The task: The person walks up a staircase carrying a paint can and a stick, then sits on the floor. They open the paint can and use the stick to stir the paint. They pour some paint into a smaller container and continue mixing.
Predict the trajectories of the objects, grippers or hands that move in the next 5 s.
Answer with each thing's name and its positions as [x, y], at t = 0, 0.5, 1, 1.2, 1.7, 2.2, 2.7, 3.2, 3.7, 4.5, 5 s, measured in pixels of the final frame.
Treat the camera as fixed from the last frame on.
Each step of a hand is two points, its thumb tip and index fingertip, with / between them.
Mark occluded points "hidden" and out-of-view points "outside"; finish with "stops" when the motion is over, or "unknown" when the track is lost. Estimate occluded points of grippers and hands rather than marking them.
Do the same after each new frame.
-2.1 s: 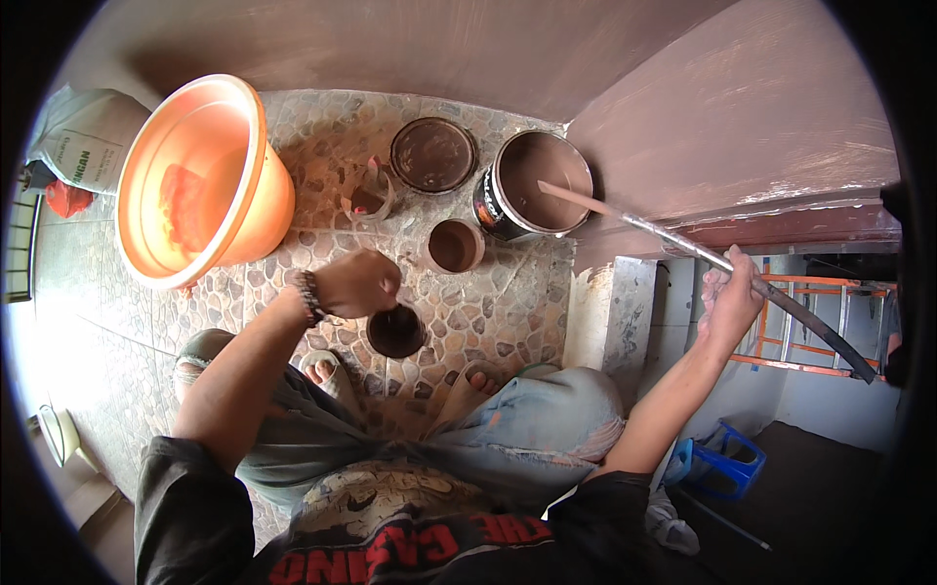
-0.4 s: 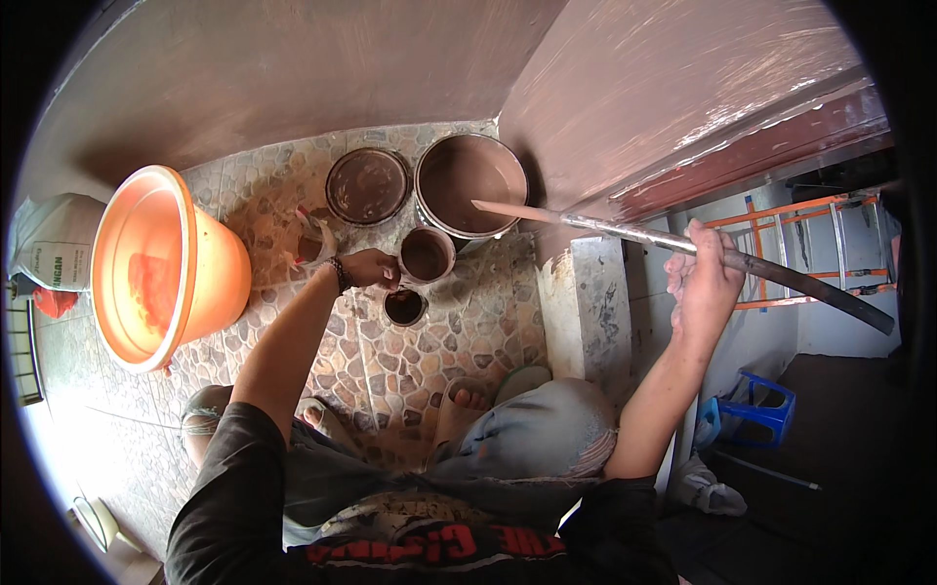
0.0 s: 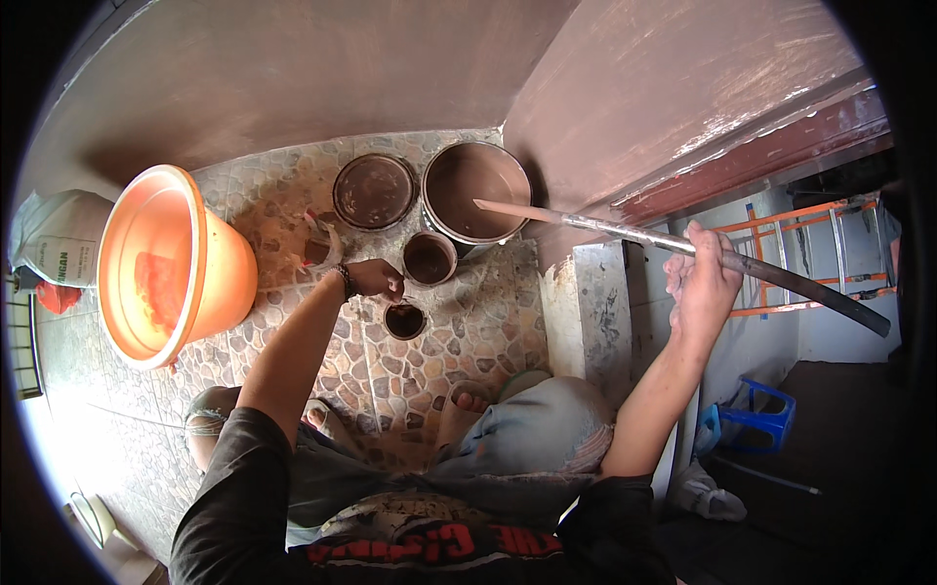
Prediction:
long metal stirring stick with dark grip: [685, 247] [681, 256] [648, 271] [600, 198] [451, 112] [429, 98] [415, 110] [565, 168] [588, 206] [569, 203] [567, 172]
small clear plastic cup stained with brown paint: [404, 320] [391, 309] [355, 273] [336, 262] [333, 297] [343, 296] [367, 224] [324, 217] [304, 203] [341, 234] [377, 307]
left hand: [396, 300]/[396, 297] [381, 289]/[385, 285] [350, 248]/[353, 242] [334, 235]/[338, 229] [342, 257]/[341, 250] [341, 252]/[341, 246] [349, 167]/[355, 165] [295, 156]/[298, 156] [277, 156]/[284, 155] [324, 193]/[329, 192] [376, 280]/[374, 272]
right hand: [699, 228]/[690, 231] [716, 235]/[710, 248] [673, 228]/[673, 258] [539, 188]/[548, 217] [411, 175]/[447, 185] [401, 161]/[436, 169] [409, 173]/[414, 166] [494, 216]/[507, 214] [542, 208]/[542, 213] [510, 210]/[516, 212] [481, 218]/[491, 222]

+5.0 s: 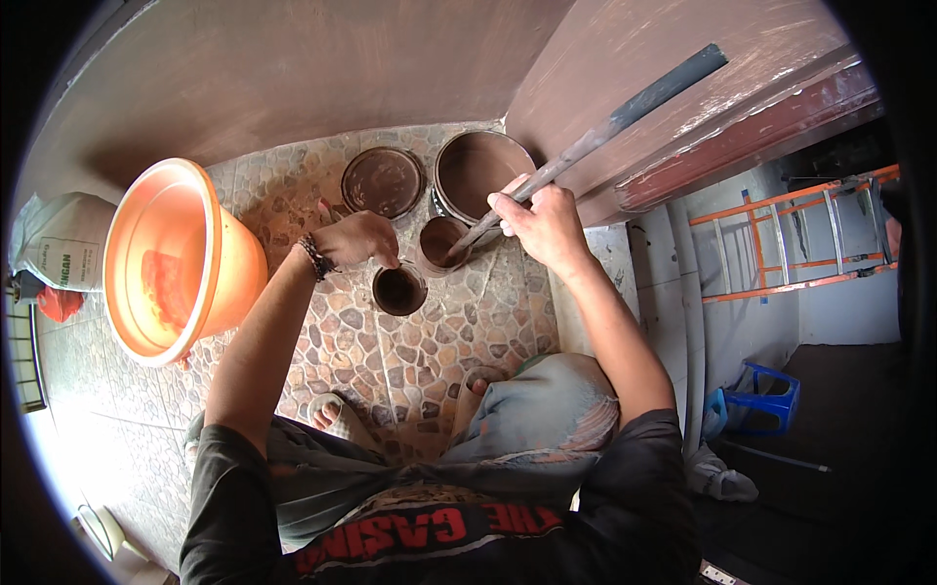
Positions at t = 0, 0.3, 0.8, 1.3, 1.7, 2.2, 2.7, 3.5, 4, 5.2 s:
long metal stirring stick with dark grip: [577, 152] [581, 153] [577, 156] [540, 130] [496, 70] [385, 32] [390, 48] [383, 53] stops
small clear plastic cup stained with brown paint: [398, 288] [414, 295] [383, 255] [383, 255] [383, 255] [383, 255] [383, 255] [397, 244] [392, 232] [467, 186]
small brown paint-coated mixing container: [442, 246] [442, 246] [442, 246] [421, 221] [406, 187] stops
left hand: [391, 266]/[389, 259] [412, 275]/[409, 271] [417, 287]/[414, 283] [397, 259]/[394, 255] [389, 233]/[390, 229] [397, 236]/[391, 234] [395, 235]/[392, 233] [395, 229]/[395, 221] [402, 208]/[402, 197] [404, 446]/[385, 429]
right hand: [495, 200]/[504, 204] [499, 199]/[506, 207] [508, 195]/[515, 202] [466, 180]/[473, 186] [435, 139]/[445, 143] [381, 85]/[403, 82] [393, 93]/[429, 74] [445, 201]/[448, 197] [431, 208]/[440, 205] [483, 179]/[483, 178]

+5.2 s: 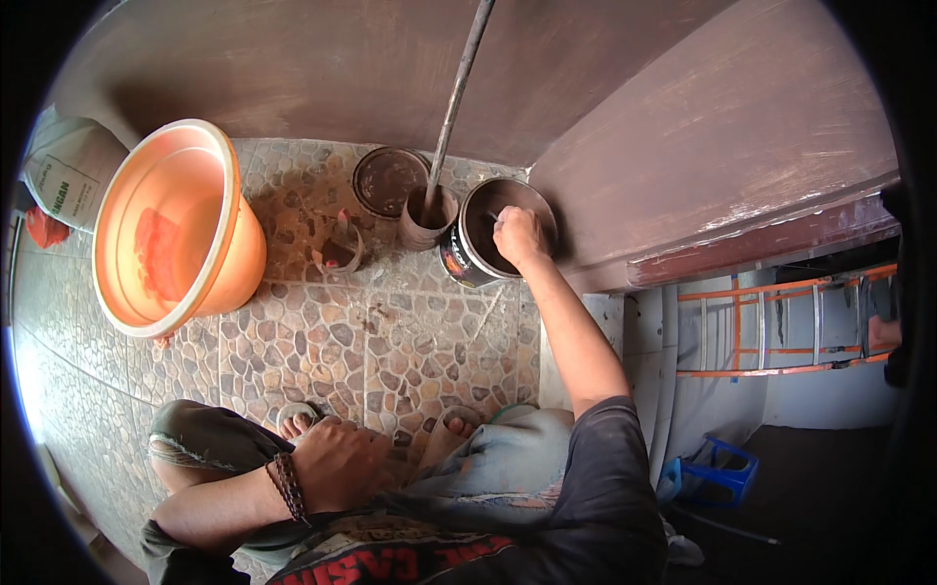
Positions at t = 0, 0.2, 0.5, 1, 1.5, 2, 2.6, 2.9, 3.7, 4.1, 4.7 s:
small clear plastic cup stained with brown paint: [490, 231] [488, 230] [491, 232] [497, 221] [495, 210] [482, 202] [487, 202] [490, 207] [478, 201] [478, 198] [487, 191]
right hand: [501, 225]/[502, 224] [499, 226]/[499, 224] [491, 223]/[495, 225] [519, 220]/[519, 225] [524, 207]/[523, 213] [511, 197]/[513, 203] [519, 198]/[519, 203] [517, 205]/[516, 208] [505, 199]/[506, 202] [508, 194]/[510, 198] [526, 189]/[523, 192]

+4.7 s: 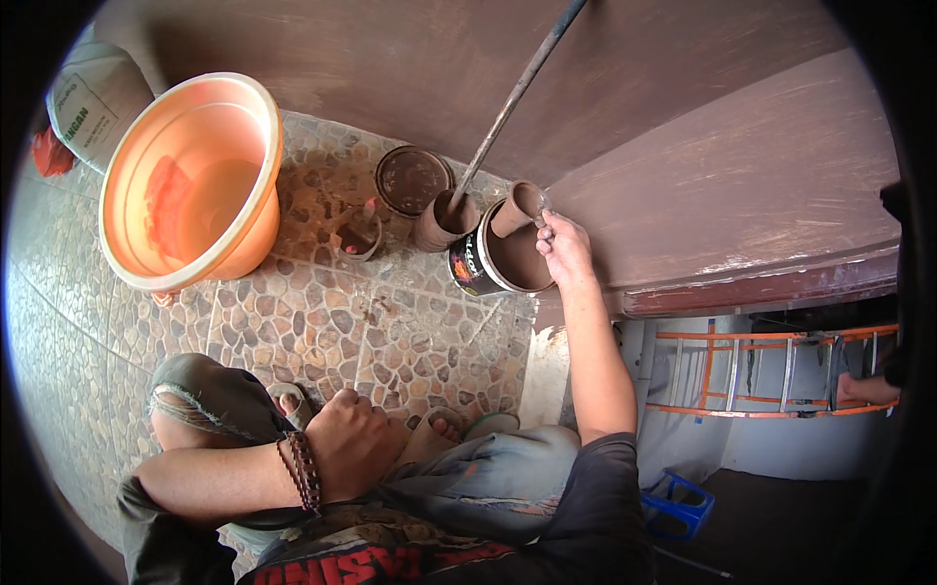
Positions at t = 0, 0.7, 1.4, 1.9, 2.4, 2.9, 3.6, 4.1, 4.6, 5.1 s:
small clear plastic cup stained with brown paint: [518, 208] [509, 210] [500, 204] [494, 204] [489, 204] [488, 206] [488, 210] [481, 209] [475, 211] [467, 209]
right hand: [545, 212]/[542, 213] [533, 212]/[530, 213] [518, 201]/[520, 202] [515, 196]/[523, 198] [511, 194]/[518, 196] [511, 193]/[518, 194] [508, 196]/[514, 196] [502, 193]/[506, 191] [497, 189]/[498, 189] [477, 179]/[481, 186]

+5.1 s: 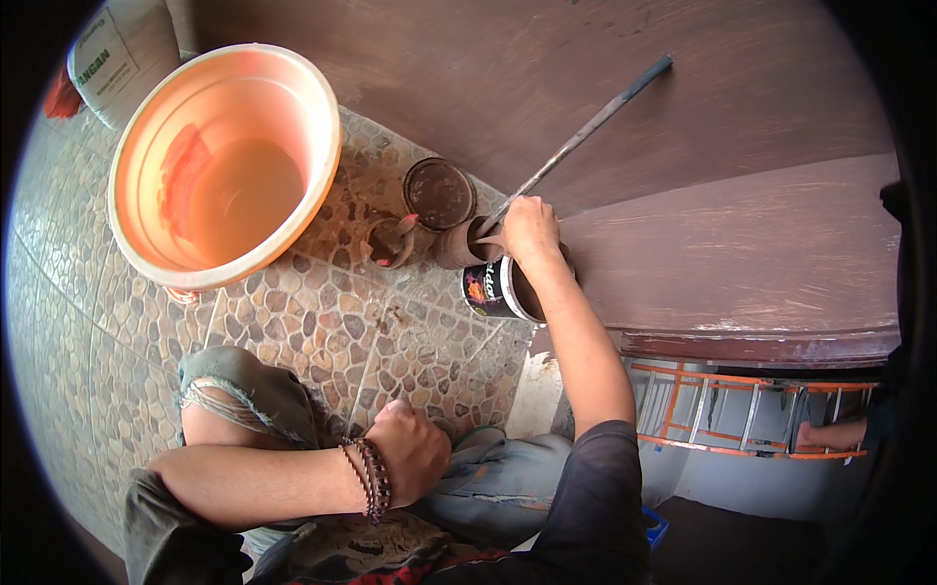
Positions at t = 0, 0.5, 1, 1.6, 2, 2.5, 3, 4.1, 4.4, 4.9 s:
small clear plastic cup stained with brown paint: [499, 238] [498, 236] [518, 242] [531, 251] [542, 273] [517, 270] [514, 272] [527, 254] stops
left hand: [428, 461]/[413, 450] [430, 456]/[415, 451] [428, 457]/[415, 452] [433, 452]/[420, 443] [425, 457]/[405, 439] [413, 453]/[395, 433] [409, 454]/[393, 430] [418, 468]/[402, 442] stops
right hand: [515, 212]/[514, 218] [511, 215]/[512, 216] [539, 229]/[543, 240] [553, 247]/[551, 251] [557, 266]/[560, 267] [525, 268]/[527, 268] [514, 262]/[514, 265] [539, 259]/[538, 264] [542, 255]/[539, 259] [555, 254]/[555, 257]

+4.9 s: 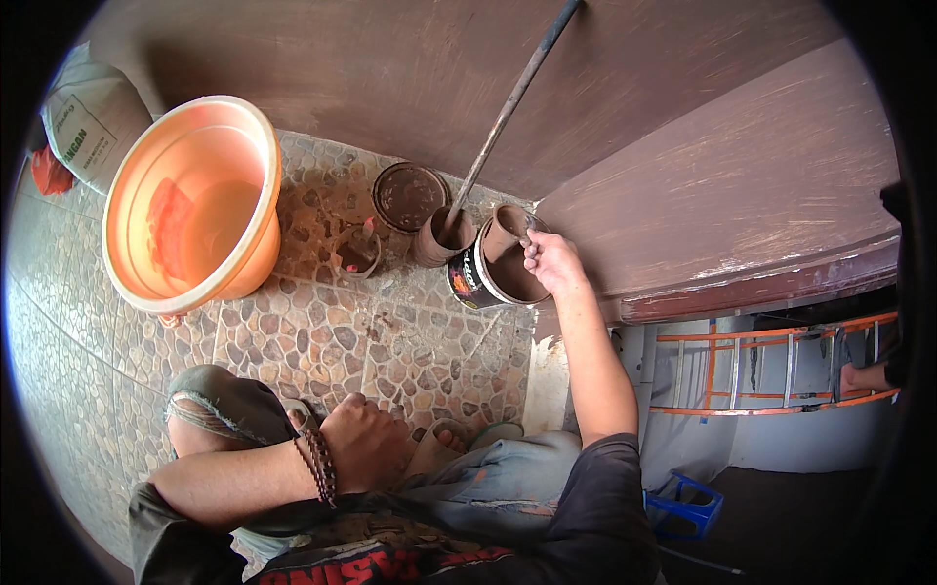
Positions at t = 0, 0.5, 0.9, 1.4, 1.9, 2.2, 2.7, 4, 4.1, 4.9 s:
small clear plastic cup stained with brown paint: [505, 231] [515, 226] [503, 229] [498, 224] [486, 224] [484, 226] [477, 227] [464, 221] stops
right hand: [530, 230]/[530, 234] [539, 227]/[539, 231] [521, 227]/[521, 231] [515, 218]/[519, 222] [503, 210]/[511, 208] [499, 210]/[508, 207] [496, 206]/[499, 204] [470, 193]/[473, 191] stops

